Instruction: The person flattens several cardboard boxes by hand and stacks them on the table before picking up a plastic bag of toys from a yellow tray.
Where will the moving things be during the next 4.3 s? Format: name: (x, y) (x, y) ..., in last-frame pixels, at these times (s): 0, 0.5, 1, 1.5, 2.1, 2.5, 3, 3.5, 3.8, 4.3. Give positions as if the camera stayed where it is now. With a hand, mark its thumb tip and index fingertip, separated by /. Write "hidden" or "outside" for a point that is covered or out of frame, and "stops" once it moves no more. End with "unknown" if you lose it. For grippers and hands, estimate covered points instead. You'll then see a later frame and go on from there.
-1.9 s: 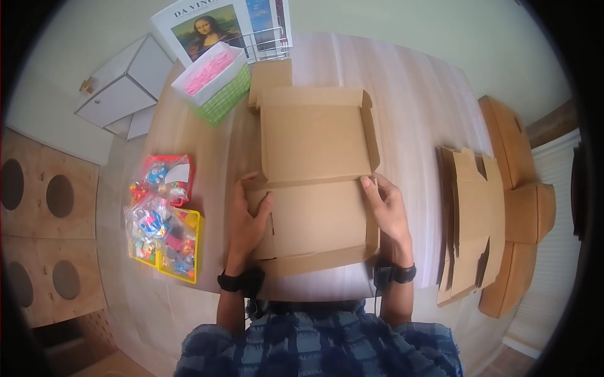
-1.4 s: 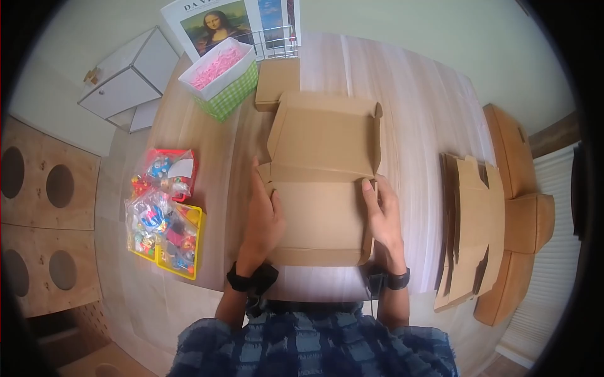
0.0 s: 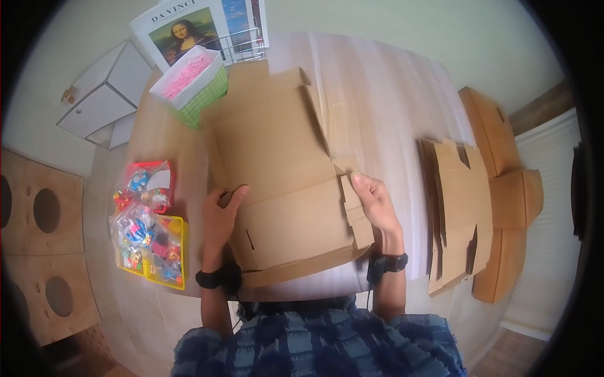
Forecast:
large brown cardboard box: (283, 179) (283, 181) (289, 171) (326, 177) (548, 221) (475, 214) (464, 207) (462, 208) (456, 208) (458, 211)
left hand: (245, 189)/(232, 195) (239, 189)/(230, 192) (243, 196)/(232, 189) (253, 179)/(259, 177) (445, 171)/(442, 149) (457, 187)/(451, 183) (453, 195)/(441, 166) (450, 205)/(462, 193) (450, 205)/(460, 191) (345, 149)/(347, 122)
right hand: (354, 176)/(337, 185) (343, 184)/(340, 176) (414, 184)/(390, 169) (413, 213)/(403, 203) (545, 265)/(559, 253) (472, 273)/(479, 256) (448, 281)/(457, 257) (480, 203)/(487, 186) (466, 182)/(474, 169) (474, 170)/(478, 154)

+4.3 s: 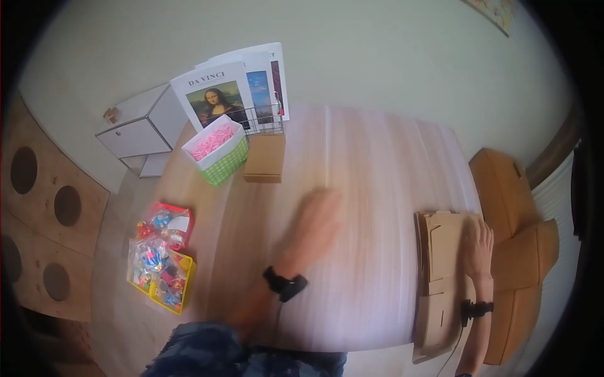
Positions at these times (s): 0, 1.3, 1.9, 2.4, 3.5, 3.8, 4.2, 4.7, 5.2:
small brown cardboard box: (265, 157) (316, 249) (298, 266) (292, 255) (318, 297) (305, 305) (295, 301) (314, 295) (320, 298)
left hand: (336, 224)/(339, 200) (294, 292)/(282, 242) (292, 298)/(269, 237) (290, 285)/(261, 232) (286, 280)/(283, 288) (266, 284)/(266, 290) (262, 273)/(265, 279) (269, 287)/(274, 275) (284, 285)/(282, 278)
right hand: (470, 239)/(476, 222) (305, 280)/(305, 254) (275, 313)/(280, 270) (291, 288)/(292, 289) (328, 270)/(332, 255) (311, 271)/(319, 269) (307, 262)/(314, 259) (346, 258)/(348, 257) (374, 274)/(374, 269)

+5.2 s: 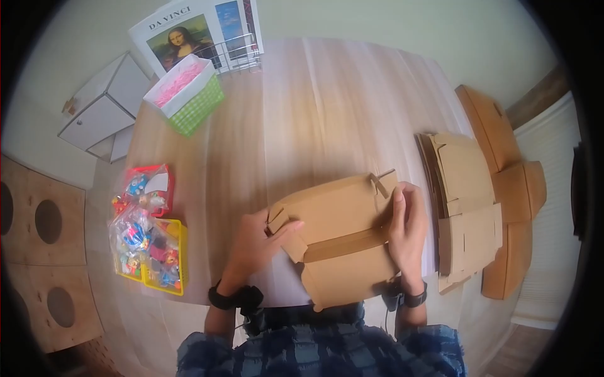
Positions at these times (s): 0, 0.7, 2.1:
small brown cardboard box: (340, 234) (328, 233) (411, 232)
left hand: (298, 225)/(292, 217) (269, 211)/(261, 179) (380, 194)/(380, 196)
right hand: (401, 193)/(397, 189) (375, 195)/(366, 188) (448, 247)/(427, 236)

